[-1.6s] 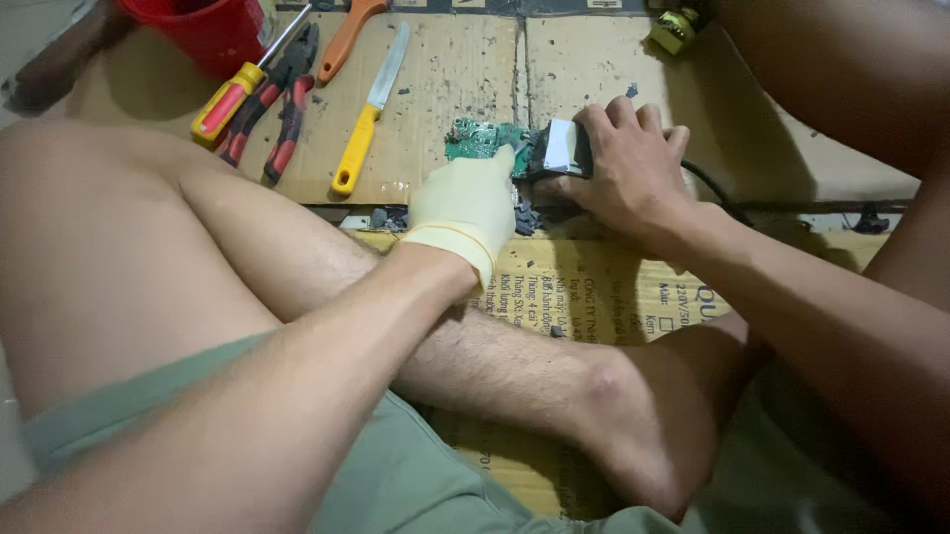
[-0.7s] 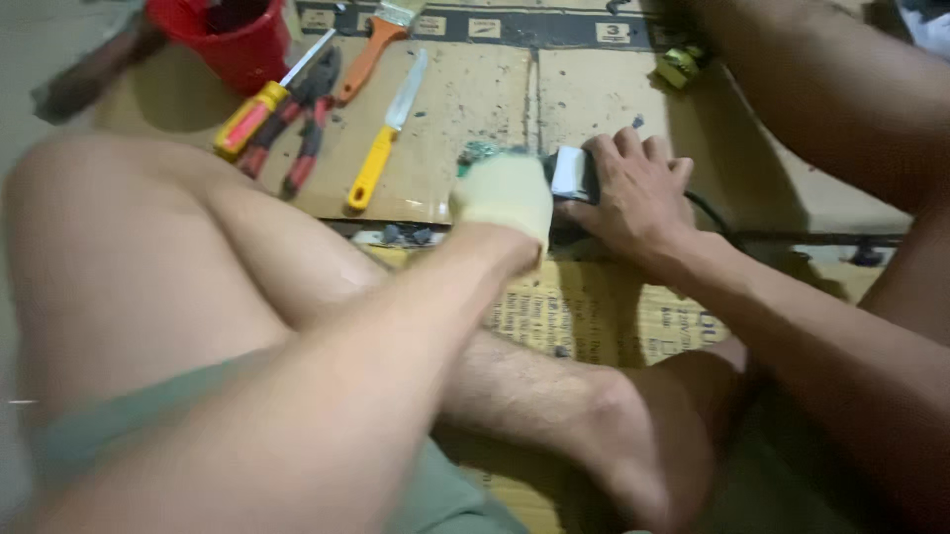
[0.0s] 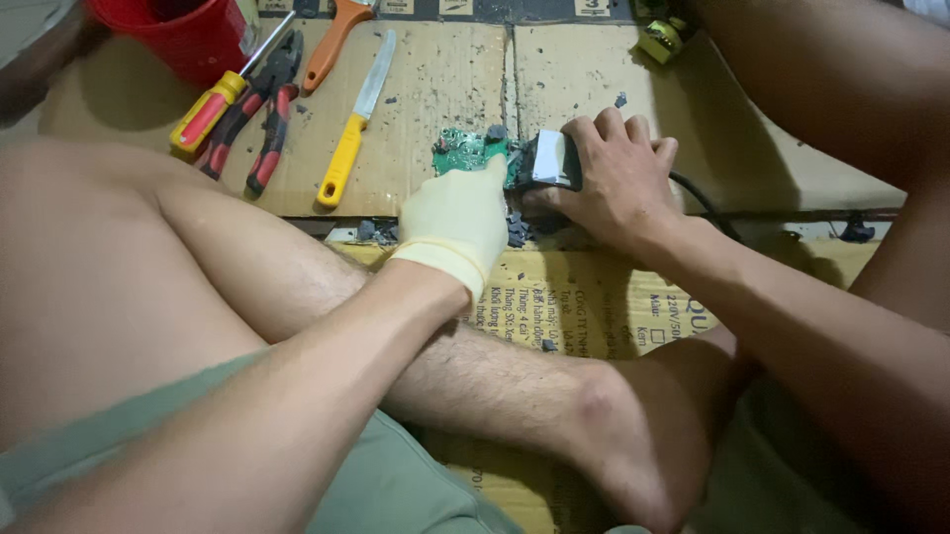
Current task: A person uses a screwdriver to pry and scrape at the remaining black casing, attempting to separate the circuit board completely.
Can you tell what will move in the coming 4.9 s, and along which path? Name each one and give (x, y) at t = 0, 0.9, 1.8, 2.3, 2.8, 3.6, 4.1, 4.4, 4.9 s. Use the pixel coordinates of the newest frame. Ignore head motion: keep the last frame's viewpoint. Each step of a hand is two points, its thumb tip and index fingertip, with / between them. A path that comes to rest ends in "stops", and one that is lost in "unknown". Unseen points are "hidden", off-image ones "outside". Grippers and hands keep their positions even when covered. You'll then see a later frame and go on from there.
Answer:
orange-handled screwdriver: hidden (495, 197) hidden hidden (505, 189) (494, 195) (490, 197) (463, 162) (488, 198)
left hand: (477, 206)/(500, 164) (496, 210)/(501, 217) (475, 217)/(497, 198) (479, 212)/(496, 205) (511, 199)/(520, 188) (495, 211)/(495, 189) (489, 207)/(486, 199) (448, 181)/(458, 204) (473, 210)/(496, 185)
right hand: (543, 203)/(569, 142) (542, 203)/(566, 140) (541, 206)/(569, 140) (539, 210)/(564, 141) (535, 212)/(569, 142) (557, 189)/(532, 183) (521, 194)/(530, 176) (521, 192)/(523, 195) (532, 141)/(554, 135)

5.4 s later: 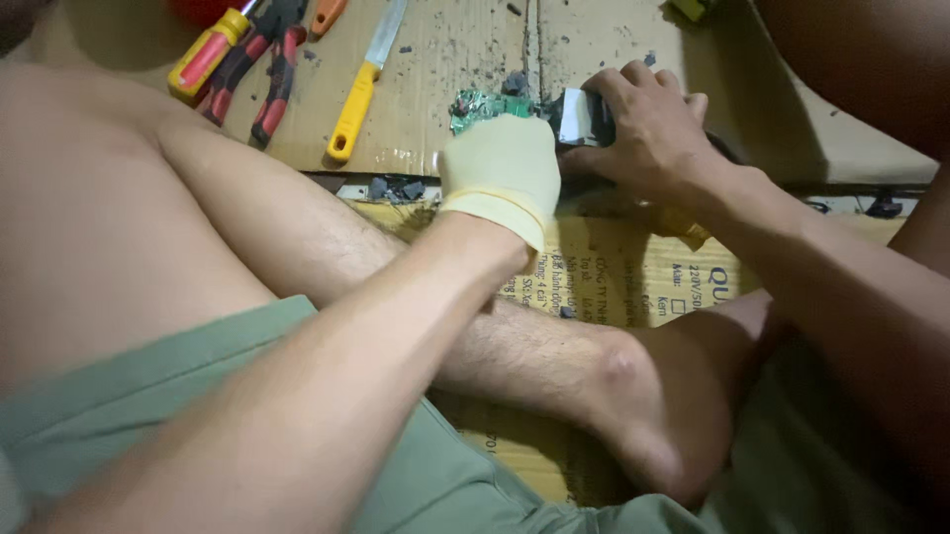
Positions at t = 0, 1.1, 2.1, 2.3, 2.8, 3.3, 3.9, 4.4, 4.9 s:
orange-handled screwdriver: hidden (559, 135) (550, 125) (543, 134) (546, 128) (556, 115) stops
left hand: (528, 160)/(534, 183) (553, 159)/(549, 156) (554, 144)/(541, 143) (538, 159)/(531, 143) (541, 146)/(538, 132) (555, 133)/(547, 131) (560, 134)/(551, 133) (548, 133)/(541, 149) (548, 136)/(536, 156)
right hand: (563, 166)/(586, 97) (571, 160)/(600, 111) (565, 153)/(597, 102) (579, 139)/(587, 107) (578, 138)/(587, 90) (567, 136)/(583, 93) (580, 136)/(587, 98) (579, 144)/(579, 112) (579, 149)/(587, 105)

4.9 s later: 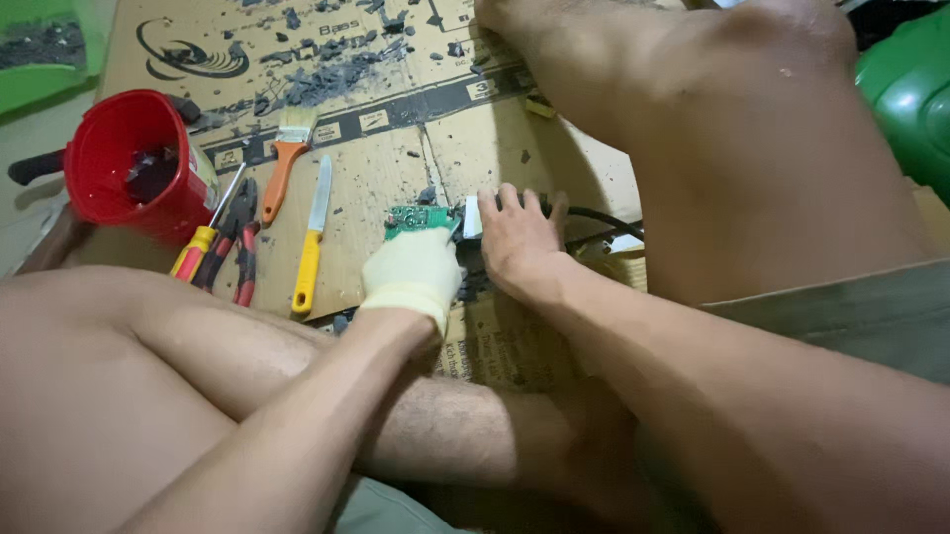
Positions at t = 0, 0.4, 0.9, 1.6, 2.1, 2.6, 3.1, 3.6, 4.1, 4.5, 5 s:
orange-handled screwdriver: (454, 231) (454, 232) (435, 272) hidden hidden (427, 274) (429, 279) (418, 282) (403, 276) stops
black adapter with exposed green circuit board: (466, 220) (464, 216) (466, 231) (469, 228) (468, 227) (473, 233) stops
left hand: (448, 250)/(451, 264) (453, 253)/(454, 260) (437, 287)/(434, 259) (430, 277)/(451, 272) (436, 261)/(455, 264) (431, 262)/(442, 262) (431, 271)/(432, 271) (425, 265)/(425, 264) (419, 256)/(417, 267) stops
right hand: (492, 242)/(488, 207) (491, 244)/(486, 204) (487, 269)/(494, 224) (476, 260)/(483, 207) (474, 261)/(481, 208) (486, 269)/(484, 211) (489, 270)/(489, 213) stops

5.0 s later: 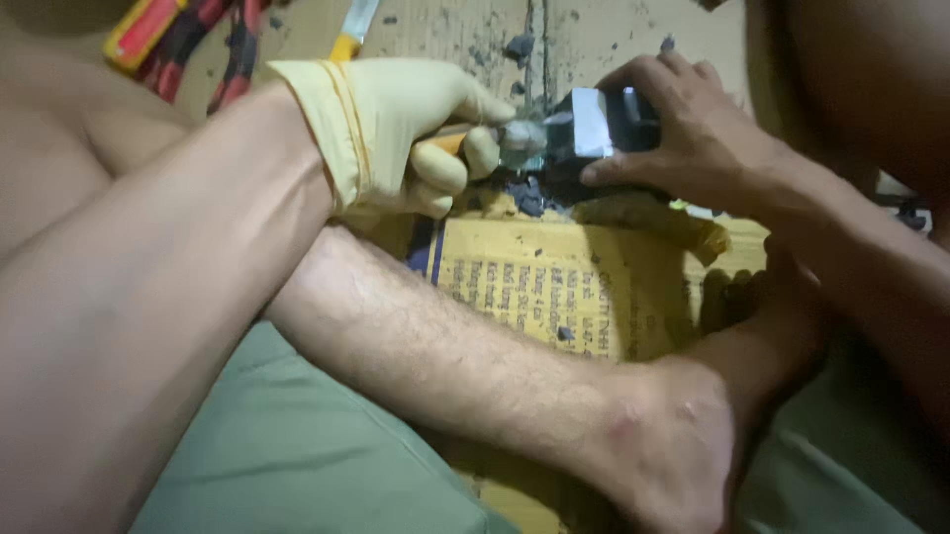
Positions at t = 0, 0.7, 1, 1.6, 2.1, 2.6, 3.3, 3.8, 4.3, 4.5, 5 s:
orange-handled screwdriver: (478, 139) hidden hidden hidden (557, 121) (529, 151) (543, 148) (550, 140) (563, 141) (570, 136) (556, 141)
black adapter with exposed green circuit board: (582, 128) (580, 127) (583, 124) (610, 118) (588, 121) (584, 124) (584, 121) (582, 118) (588, 116) (589, 113) (583, 120)
left hand: (512, 120)/(509, 139) (554, 140)/(540, 177) (558, 183)/(560, 149) (573, 146)/(583, 162) (542, 168)/(535, 190) (509, 160)/(534, 171) (533, 162)/(558, 176) (534, 164)/(548, 182) (570, 158)/(577, 191) (573, 163)/(592, 192) (550, 162)/(556, 201)
right hand: (590, 185)/(605, 100) (581, 187)/(603, 109) (581, 186)/(607, 99) (586, 181)/(609, 94) (580, 178)/(609, 96) (577, 181)/(608, 102) (575, 175)/(609, 100) (577, 170)/(608, 97) (584, 159)/(615, 96) (587, 163)/(619, 96) (580, 174)/(612, 98)

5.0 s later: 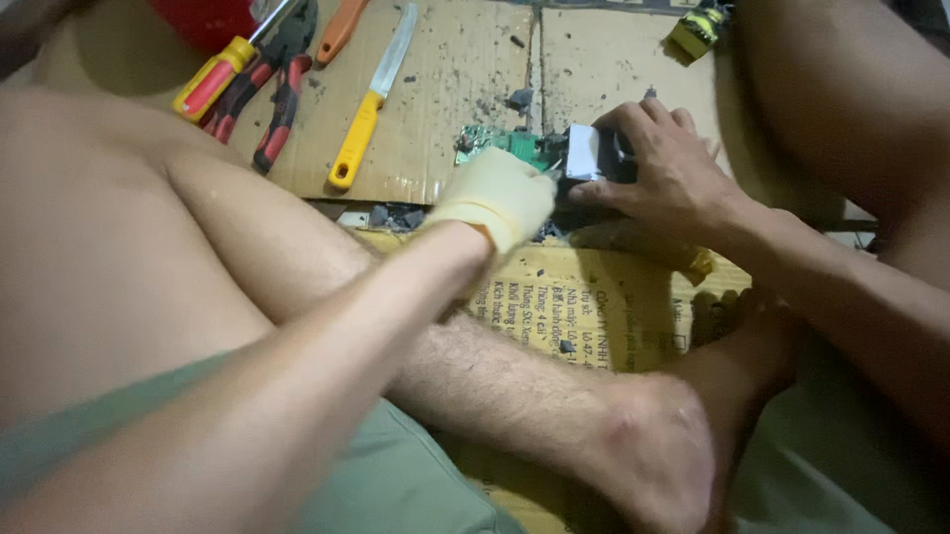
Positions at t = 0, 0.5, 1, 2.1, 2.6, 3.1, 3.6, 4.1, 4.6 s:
orange-handled screwdriver: (551, 174) (547, 180) (554, 177) (533, 173) (528, 175) (522, 173) (523, 188) (549, 163) (561, 153)
left hand: (546, 191)/(553, 224) (545, 189)/(558, 206) (540, 169)/(546, 238) (520, 190)/(538, 245) (520, 186)/(529, 233) (517, 188)/(514, 211) (537, 192)/(535, 191) (545, 189)/(559, 211) (566, 207)/(566, 219)
right hand: (575, 203)/(601, 139) (583, 198)/(605, 136) (569, 181)/(570, 191) (556, 148)/(584, 134) (556, 155)/(576, 149) (544, 155)/(557, 162) (564, 185)/(596, 128) (581, 214)/(612, 140) (594, 211)/(614, 139)

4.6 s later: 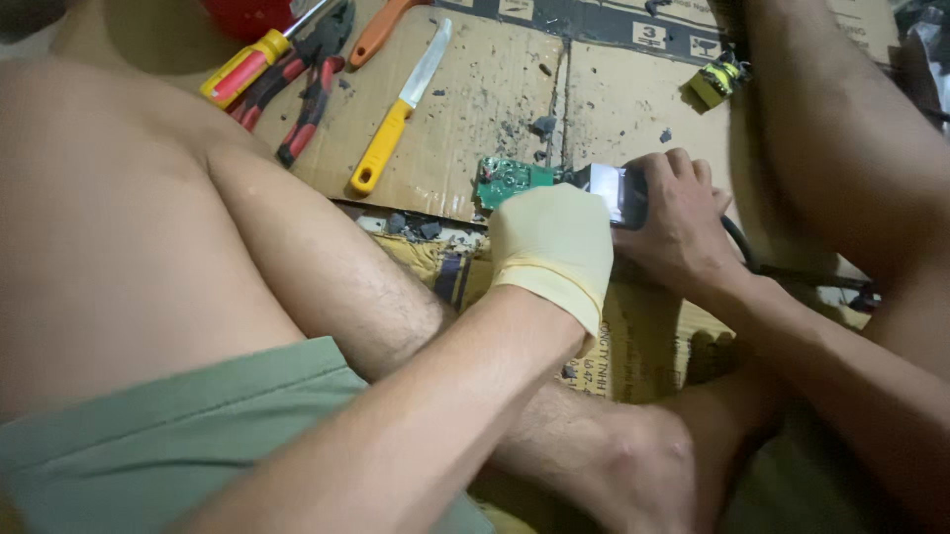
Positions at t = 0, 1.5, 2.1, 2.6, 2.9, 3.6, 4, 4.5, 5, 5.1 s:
orange-handled screwdriver: (582, 188) hidden (523, 189) (502, 155) (462, 133) (456, 136) (515, 165) (560, 205) (544, 210) (561, 218)
black adapter with exposed green circuit board: (595, 193) (598, 195) (576, 204) (612, 199) (612, 199) (612, 199) (612, 199) (603, 191) stops
small black casing fragment: hidden hidden (542, 164) (534, 153) (505, 153) outside outside stops
left hand: (582, 241)/(579, 251) (539, 234)/(538, 245) (525, 201)/(519, 217) (508, 181)/(514, 216) (473, 151)/(482, 188) (485, 148)/(499, 168) (530, 173)/(525, 194) (557, 215)/(557, 229) (553, 215)/(547, 211) (566, 223)/(564, 213)
right hand: (604, 246)/(629, 179) (594, 242)/(633, 185) (551, 194)/(555, 178) (561, 131)/(544, 149) (512, 122)/(507, 164) outside (519, 30)/(522, 20) (584, 196)/(605, 181) (608, 137)/(618, 163) (600, 204)/(622, 173)

